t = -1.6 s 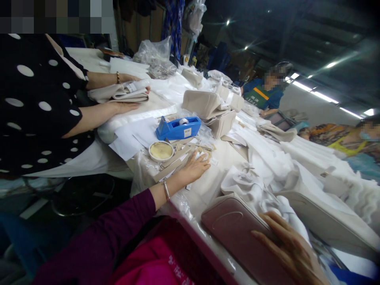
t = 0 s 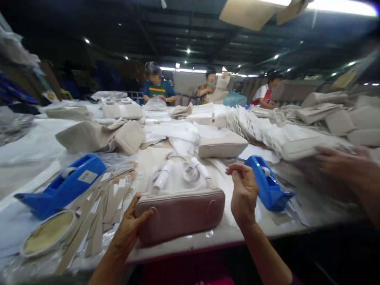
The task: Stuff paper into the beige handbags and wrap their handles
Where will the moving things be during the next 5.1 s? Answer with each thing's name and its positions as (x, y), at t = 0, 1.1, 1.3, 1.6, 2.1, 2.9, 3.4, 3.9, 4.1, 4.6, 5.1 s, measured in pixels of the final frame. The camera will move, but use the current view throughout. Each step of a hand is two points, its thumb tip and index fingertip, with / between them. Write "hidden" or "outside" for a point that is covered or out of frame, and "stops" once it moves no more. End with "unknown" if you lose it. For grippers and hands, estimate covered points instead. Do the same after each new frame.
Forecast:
beige handbag with wrapped handles: (180, 206) (192, 197) (187, 195) (177, 202) (182, 202) (187, 205) (184, 205) (182, 207) (183, 206) (181, 208) (179, 211)
right hand: (228, 175)/(226, 170) (218, 192)/(208, 187) (214, 191)/(204, 183) (206, 190)/(198, 183) (214, 187)/(211, 171) (211, 191)/(204, 180) (206, 188)/(207, 188) (199, 184)/(201, 189) (198, 184)/(201, 190) (190, 180)/(187, 175) (177, 182)/(173, 176)

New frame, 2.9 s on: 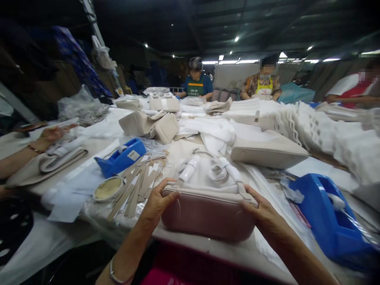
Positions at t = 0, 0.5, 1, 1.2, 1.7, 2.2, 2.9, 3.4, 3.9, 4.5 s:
beige handbag with wrapped handles: (209, 204) (206, 203) (203, 203) (204, 203) (202, 205) (199, 207) (199, 203) stops
left hand: (179, 192)/(176, 184) (181, 186)/(178, 191) (182, 182)/(178, 187) (182, 182)/(180, 176) (193, 192)/(205, 184) (192, 175)/(192, 165) (194, 166)/(188, 158) (189, 160)/(188, 164) (185, 163)/(184, 164) (185, 165)/(184, 165)
right hand: (240, 199)/(233, 184) (234, 194)/(235, 193) (226, 186)/(227, 193) (224, 186)/(226, 193) (217, 180)/(214, 173) (202, 178)/(199, 171) (202, 181)/(194, 170) (202, 179)/(196, 165) unknown

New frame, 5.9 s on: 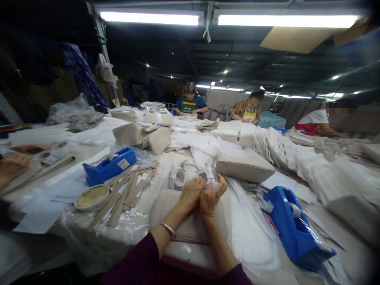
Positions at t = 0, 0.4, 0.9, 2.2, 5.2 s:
left hand: (205, 189)/(206, 186) (205, 188)/(205, 187) (202, 189)/(207, 192) (189, 199)/(188, 196) unknown
right hand: (212, 186)/(217, 176) (210, 175)/(210, 173) (209, 177)/(208, 174) (196, 203)/(191, 194) unknown

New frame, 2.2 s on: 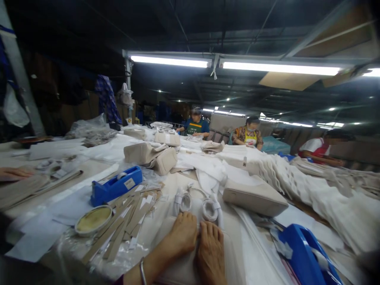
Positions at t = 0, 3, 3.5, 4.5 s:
long white foam strip: hidden hidden (185, 157) (253, 252)

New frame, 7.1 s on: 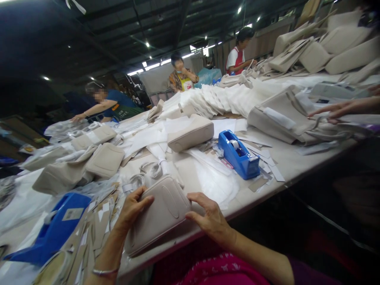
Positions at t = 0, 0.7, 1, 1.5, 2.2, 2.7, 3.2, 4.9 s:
beige handbag with wrapped handles: (157, 210) (157, 210) (158, 211) (160, 216) (148, 227) (129, 230) (138, 221) hidden
left hand: (153, 197)/(148, 200) (150, 197)/(145, 201) (155, 197)/(149, 201) (161, 200)/(155, 203) (113, 242)/(114, 234) (122, 241)/(120, 242) (121, 236)/(126, 242) unknown
right hand: (186, 216)/(186, 200) (176, 220)/(175, 202) (179, 208)/(177, 198) (187, 201)/(183, 187) (143, 207)/(155, 208) unknown

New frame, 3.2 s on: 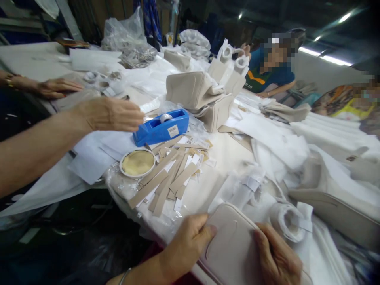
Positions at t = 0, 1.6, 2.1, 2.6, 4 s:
beige handbag with wrapped handles: (243, 241) hidden (233, 250) (235, 250) (233, 245)
right hand: (256, 233)/(252, 237) outside unknown

